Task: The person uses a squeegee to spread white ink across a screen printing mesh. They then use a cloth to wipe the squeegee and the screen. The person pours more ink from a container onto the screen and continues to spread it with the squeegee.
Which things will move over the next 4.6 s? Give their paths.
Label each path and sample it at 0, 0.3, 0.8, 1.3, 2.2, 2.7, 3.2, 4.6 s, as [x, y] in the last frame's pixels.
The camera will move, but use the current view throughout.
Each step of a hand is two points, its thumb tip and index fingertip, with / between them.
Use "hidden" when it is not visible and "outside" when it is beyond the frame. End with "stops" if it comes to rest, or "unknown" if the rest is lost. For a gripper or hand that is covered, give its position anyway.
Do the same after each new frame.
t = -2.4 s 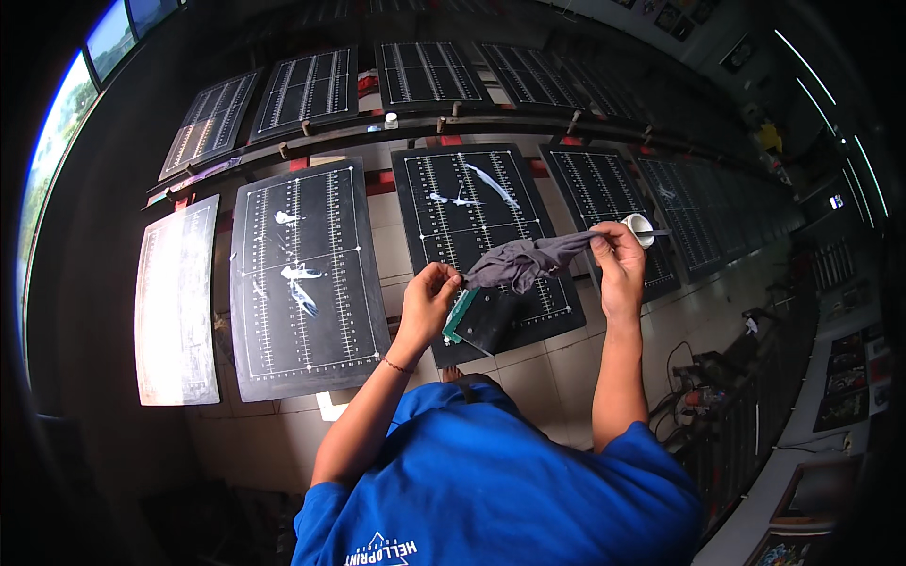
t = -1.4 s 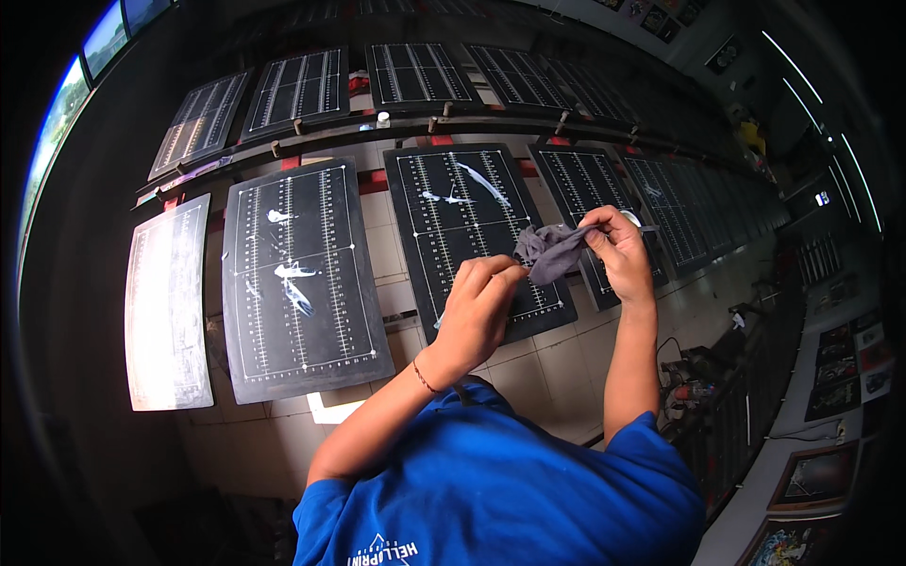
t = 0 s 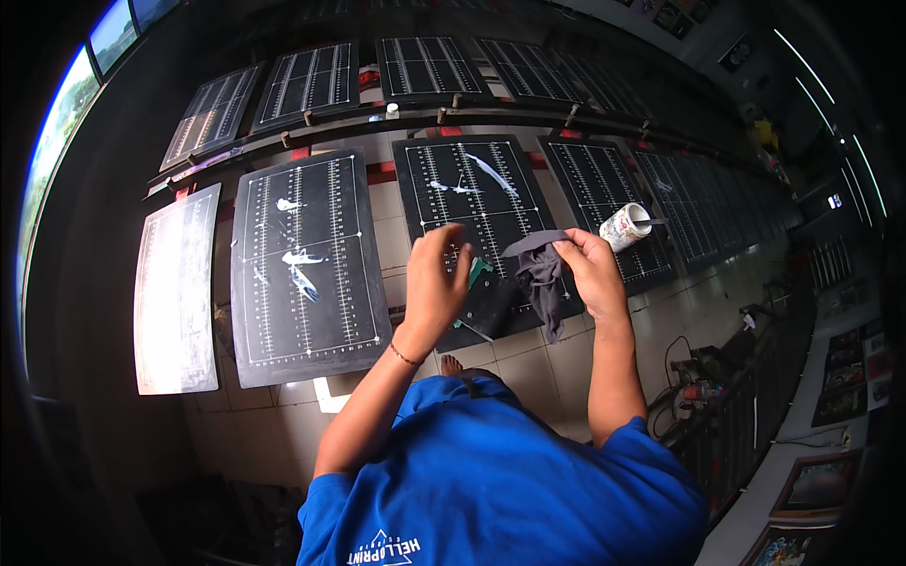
gray cloth rag: [541, 276] [533, 271] [525, 271] [512, 298] [415, 313] [338, 345] [259, 422] [285, 359]
black squeegee with green blade: [486, 300] [486, 300] [486, 300] [486, 300] [486, 300] [486, 300] [465, 285] [179, 237]
left hand: [472, 252]/[467, 232] [511, 282]/[509, 260] [442, 264]/[443, 267] [512, 325]/[523, 303] [393, 300]/[421, 282] [323, 331]/[336, 306] [235, 414]/[243, 389] [288, 353]/[293, 345]
right hand: [555, 239]/[547, 242] [558, 247]/[548, 247] [598, 244]/[588, 246] [525, 264]/[542, 276] [538, 271]/[527, 274] [508, 310]/[518, 315] [492, 314]/[500, 321] [226, 202]/[218, 205]

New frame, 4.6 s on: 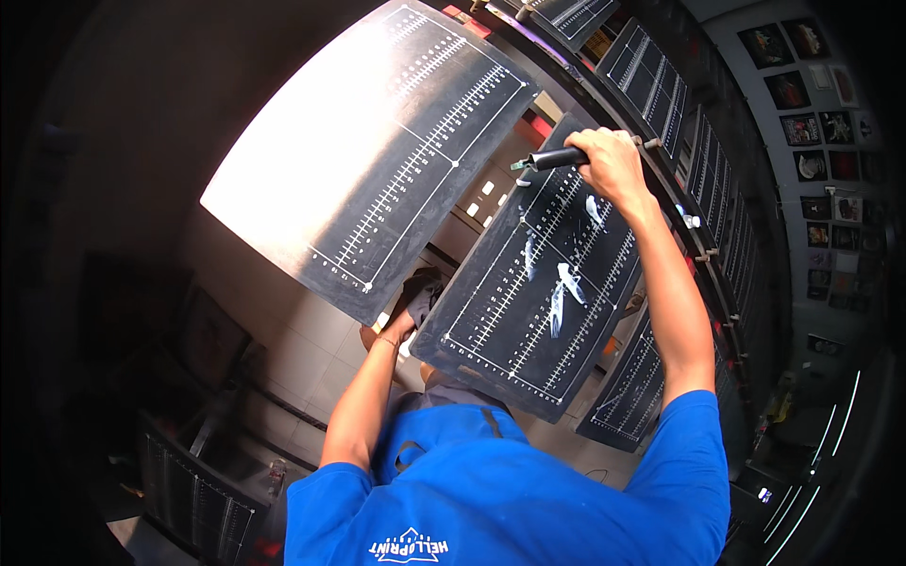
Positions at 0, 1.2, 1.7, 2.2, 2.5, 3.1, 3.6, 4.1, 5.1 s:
gray cloth rag: [423, 297] [412, 326] [385, 335] [361, 351] [368, 350] [348, 348] [350, 354] [366, 354] [347, 361]
black squeegee with green blade: [552, 160] [533, 169] [600, 185] [607, 170] [572, 283] [556, 368] [605, 204] [569, 286] [503, 376]
left hand: [436, 299]/[440, 290] [386, 310]/[389, 302] [383, 318]/[393, 313] [364, 336]/[374, 328] [375, 336]/[388, 330] [363, 335]/[370, 339] [362, 339]/[371, 342] [376, 341]/[383, 347] [355, 344]/[367, 340]
right hand: [585, 160]/[572, 147] [557, 144]/[550, 149] [622, 208]/[619, 192] [611, 194]/[616, 180] [564, 305]/[569, 287] [536, 386]/[546, 364] [599, 218]/[602, 204] [562, 301]/[567, 278] [502, 377]/[499, 360]

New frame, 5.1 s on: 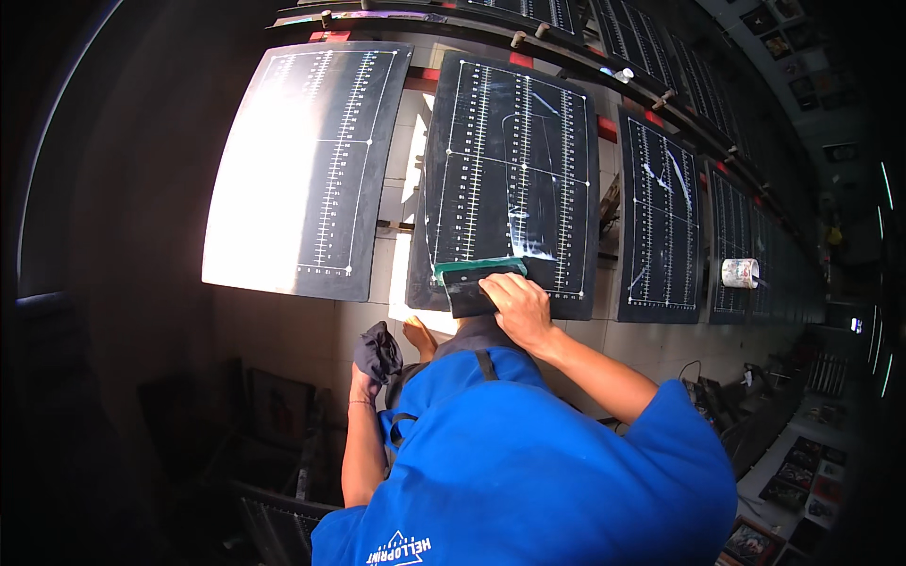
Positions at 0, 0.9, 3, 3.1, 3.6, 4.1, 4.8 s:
gray cloth rag: [378, 352] [382, 340] [426, 334] [428, 336] [430, 329] [448, 334] [481, 341]
black squeegee with green blade: [478, 284] [531, 185] [564, 254] [559, 263] [463, 243] [502, 253] [462, 275]
left hand: [377, 334]/[387, 326] [389, 327]/[396, 326] [438, 328]/[445, 321] [437, 327]/[444, 319] [433, 315]/[444, 311] [439, 319]/[451, 310] [467, 332]/[472, 316]
right hand: [501, 294]/[486, 279] [546, 209]/[540, 184] [565, 284]/[575, 264] [559, 289]/[574, 275] [473, 268]/[480, 254] [537, 260]/[513, 246] [494, 265]/[469, 269]

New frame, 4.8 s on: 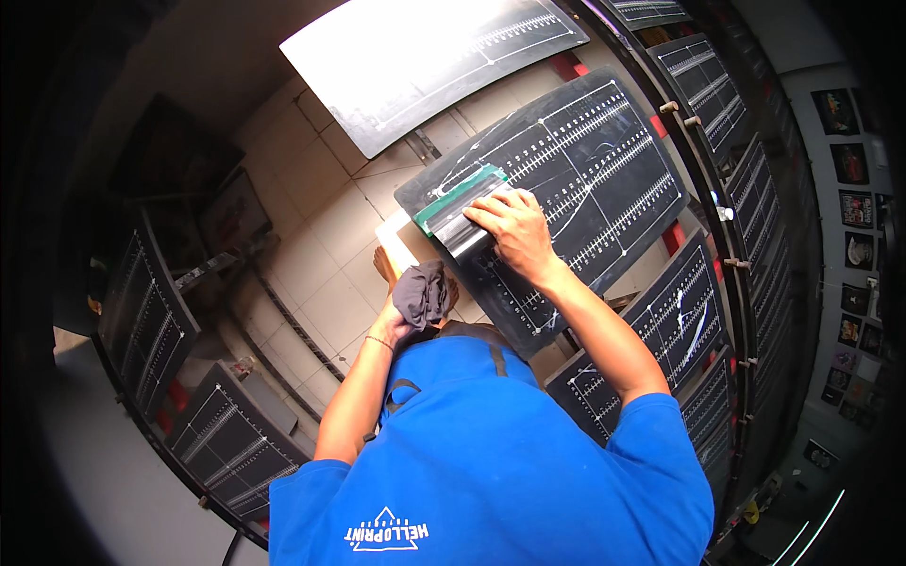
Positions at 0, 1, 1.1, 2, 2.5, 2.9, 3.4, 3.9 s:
gray cloth rag: [423, 293] [427, 295] [427, 294] [426, 277] [431, 280] [409, 281] [412, 273] [429, 279]
black squeegee with green blade: [462, 211] [457, 246] [472, 241] [463, 225] [464, 223] [501, 157] [514, 137] [455, 220]
left hand: [420, 275]/[437, 268] [422, 276]/[438, 271] [422, 276]/[440, 271] [419, 259]/[435, 249] [424, 262]/[439, 253] [401, 263]/[419, 255] [403, 257]/[419, 249] [421, 264]/[437, 255]
right hand: [494, 229]/[472, 211] [484, 265]/[470, 240] [503, 262]/[490, 237] [499, 236]/[476, 212] [495, 241]/[473, 215] [535, 176]/[520, 154] [540, 153]/[534, 139] [486, 231]/[461, 212]

